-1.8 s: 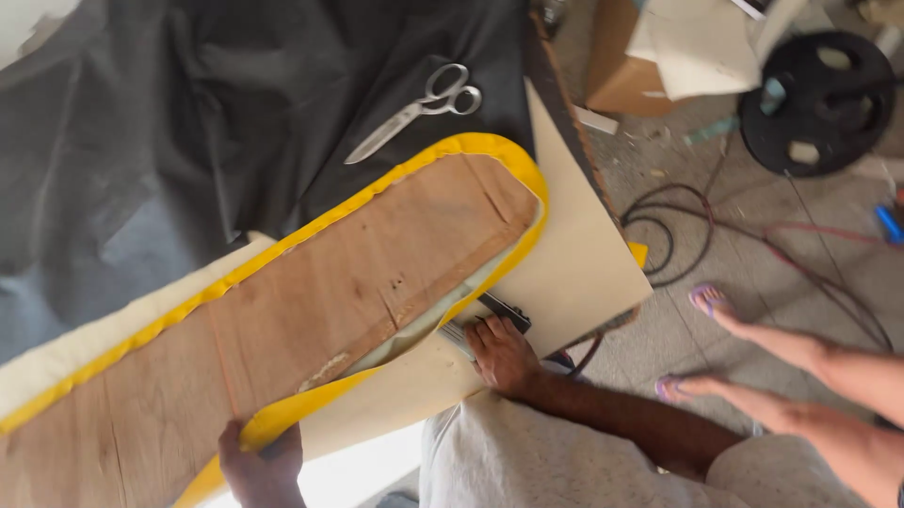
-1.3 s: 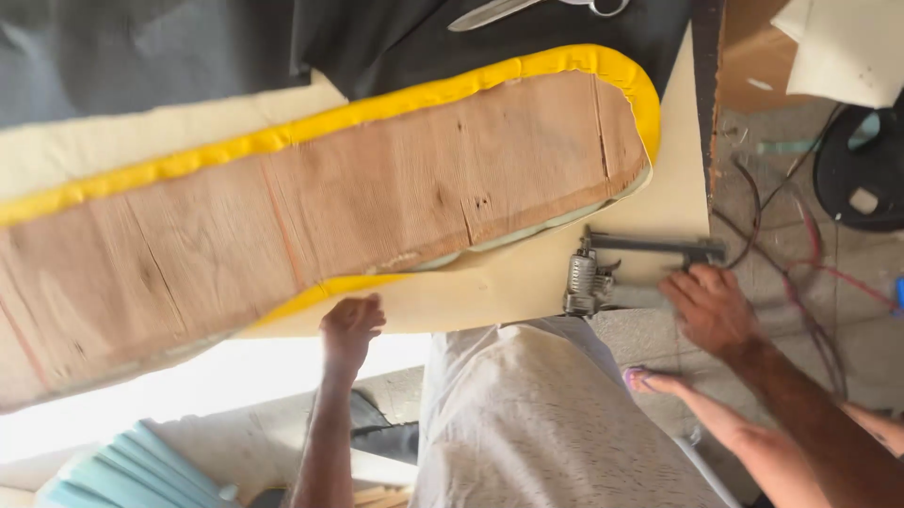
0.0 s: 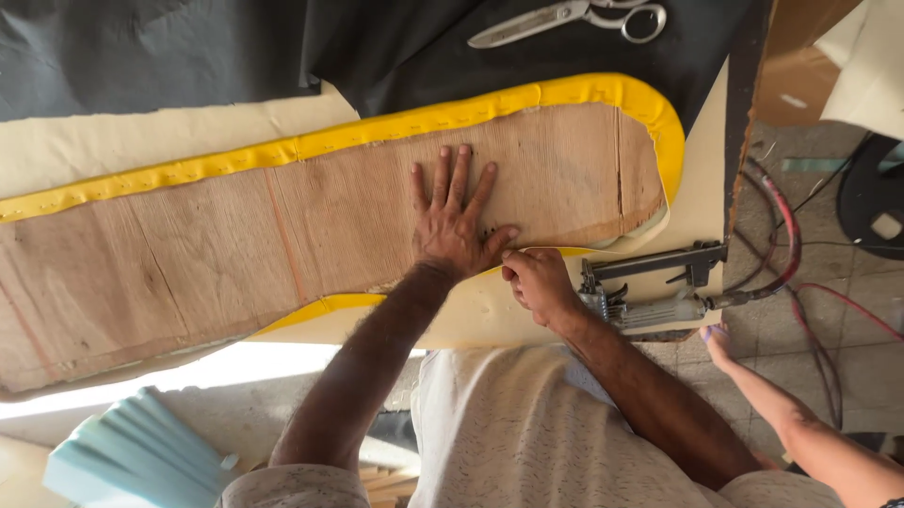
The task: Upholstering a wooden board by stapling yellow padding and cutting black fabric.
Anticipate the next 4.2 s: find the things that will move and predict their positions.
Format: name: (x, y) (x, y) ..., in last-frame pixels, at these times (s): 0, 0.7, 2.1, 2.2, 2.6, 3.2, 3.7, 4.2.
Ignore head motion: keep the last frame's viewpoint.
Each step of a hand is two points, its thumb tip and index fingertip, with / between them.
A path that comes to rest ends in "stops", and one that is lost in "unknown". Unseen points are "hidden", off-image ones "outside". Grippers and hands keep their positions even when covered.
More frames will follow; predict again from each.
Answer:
left hand: (520, 232)/(496, 164) (496, 279)/(517, 202) (500, 244)/(505, 209) (491, 238)/(505, 207) (481, 277)/(506, 219) (480, 272)/(484, 234) (458, 293)/(451, 236) (448, 276)/(446, 237)
right hand: (502, 255)/(505, 274) (499, 254)/(499, 266) (527, 289)/(518, 283) (529, 299)/(521, 291) (540, 298)/(523, 286) (497, 303)/(482, 306) (491, 292)/(464, 280) (486, 298)/(478, 302)

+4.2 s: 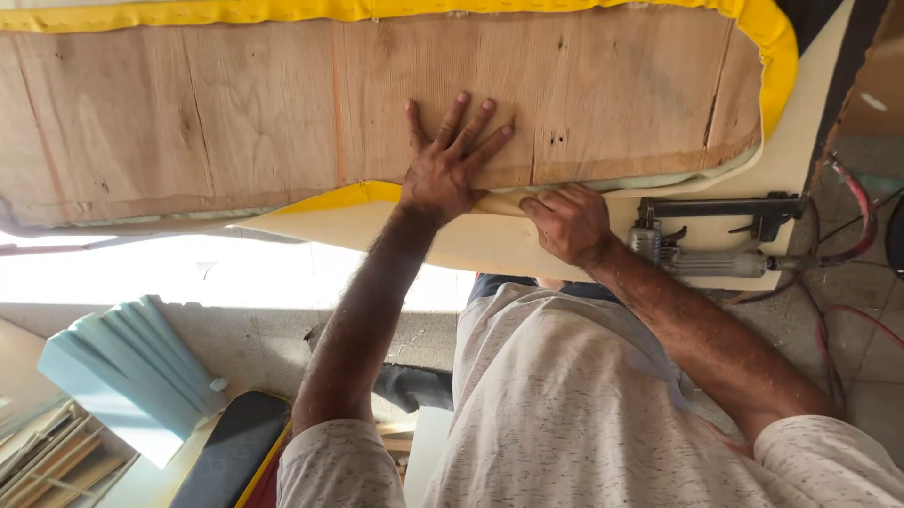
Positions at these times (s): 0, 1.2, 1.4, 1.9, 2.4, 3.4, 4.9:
pneumatic staple gun: (709, 237) (709, 237) (702, 242) (583, 226) (579, 239) (651, 241) (742, 227)
left hand: (499, 181)/(512, 127) (521, 168)/(516, 174) (518, 166)/(519, 165) (508, 165)/(514, 160) (507, 171)/(516, 163) (720, 107)/(704, 30) (667, 169)/(707, 105)
right hand: (539, 204)/(529, 209) (652, 246)/(654, 240) (701, 274)/(692, 223) (575, 242)/(575, 250) (574, 261)/(583, 244) (681, 177)/(664, 202) (726, 254)/(729, 263)

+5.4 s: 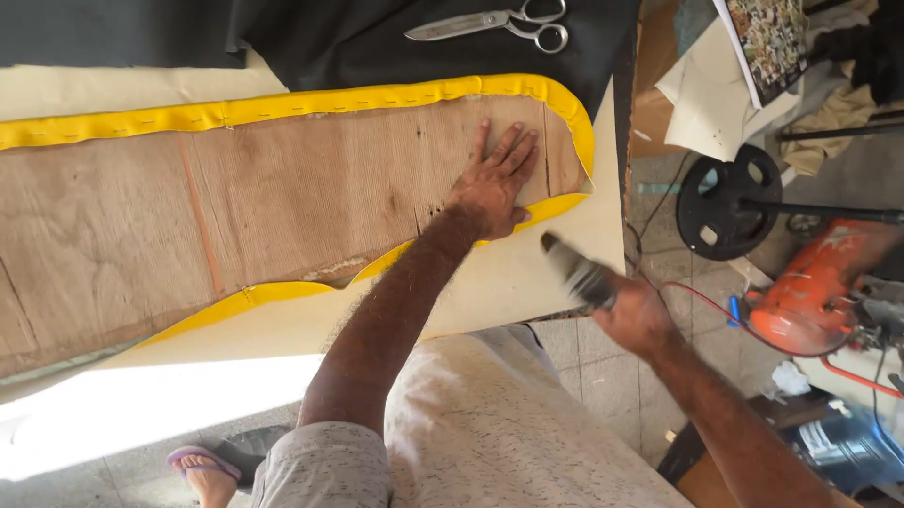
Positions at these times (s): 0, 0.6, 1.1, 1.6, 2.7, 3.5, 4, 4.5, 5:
pneumatic staple gun: (582, 275) (602, 267) (602, 267) (590, 262) (656, 198) (660, 160) (649, 144) (684, 189) (707, 233)
left hand: (530, 216)/(538, 149) (536, 214)/(541, 155) (596, 199)/(553, 124) (585, 171)/(553, 120) (554, 171)/(553, 133) (575, 148)/(570, 149) (575, 152)/(570, 155) (548, 205)/(542, 185) (661, 253)/(661, 238)
right hand: (586, 299)/(593, 293) (605, 207)/(586, 176) (581, 174)/(587, 179) (591, 266)/(585, 267) (632, 210)/(638, 210) (651, 182)/(668, 174) (651, 168)/(653, 152) (664, 224)/(664, 217) (686, 225)/(663, 233)

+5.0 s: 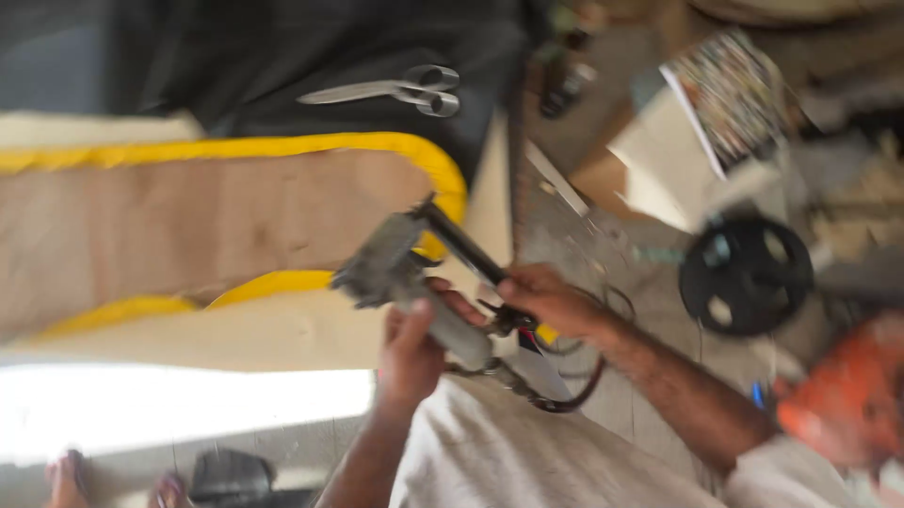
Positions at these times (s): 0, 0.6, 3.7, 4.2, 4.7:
pneumatic staple gun: (424, 282) (568, 421) (802, 368) outside outside
left hand: (426, 302)/(447, 290) (562, 404)/(550, 410) (753, 365)/(752, 377) outside outside
right hand: (506, 282)/(492, 289) (612, 501)/(584, 489) outside outside outside

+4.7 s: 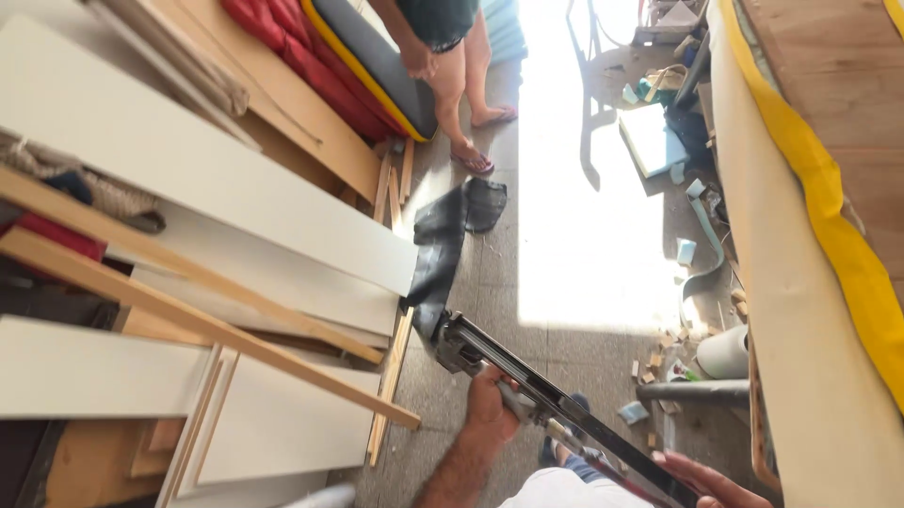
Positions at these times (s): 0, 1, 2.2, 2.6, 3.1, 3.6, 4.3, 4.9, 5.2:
pneumatic staple gun: (523, 384) (751, 378) (786, 487) (856, 497) (862, 499) (821, 484) (838, 466) outside outside
left hand: (512, 371)/(503, 379) (744, 384)/(752, 393) outside outside outside (849, 373)/(884, 376) (897, 384)/(892, 373) outside (873, 360)/outside
right hand: (705, 470)/(671, 427) (715, 372)/(824, 408) (797, 466)/(822, 504) (871, 488)/(871, 492) (870, 480)/(857, 484) (830, 465)/(824, 472) (880, 459)/(900, 487) outside outside

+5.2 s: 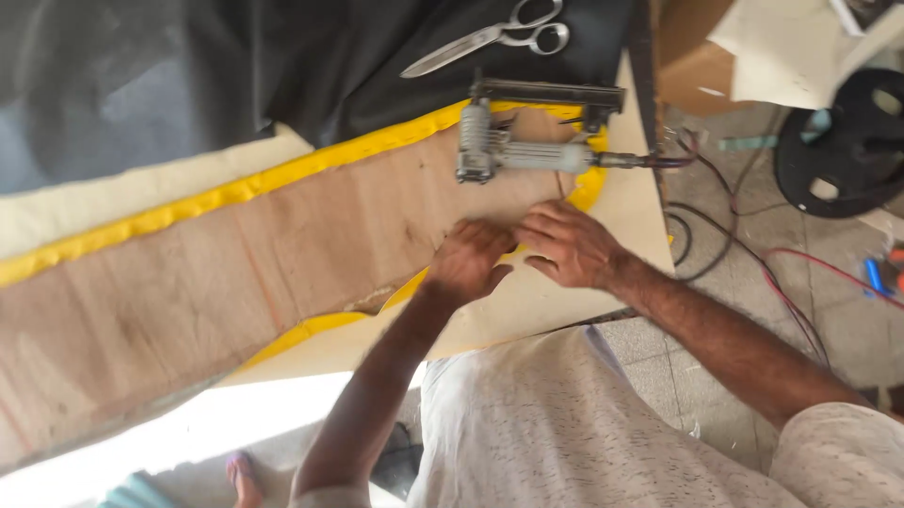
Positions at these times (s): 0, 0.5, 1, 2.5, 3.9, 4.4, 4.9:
pneumatic staple gun: (525, 134) (525, 134) (525, 134) (562, 270) (506, 296) (480, 207) (480, 207)
left hand: (512, 268)/(512, 241) (508, 238)/(503, 241) (507, 228)/(501, 235) (486, 275)/(479, 251) (411, 237)/(420, 236) (389, 312)/(386, 297) (388, 309)/(382, 313)
right hand: (522, 253)/(514, 229) (522, 227)/(537, 228) (520, 186)/(514, 170) (558, 296)/(564, 318) (496, 325)/(506, 325) (409, 305)/(394, 291) (402, 300)/(410, 291)

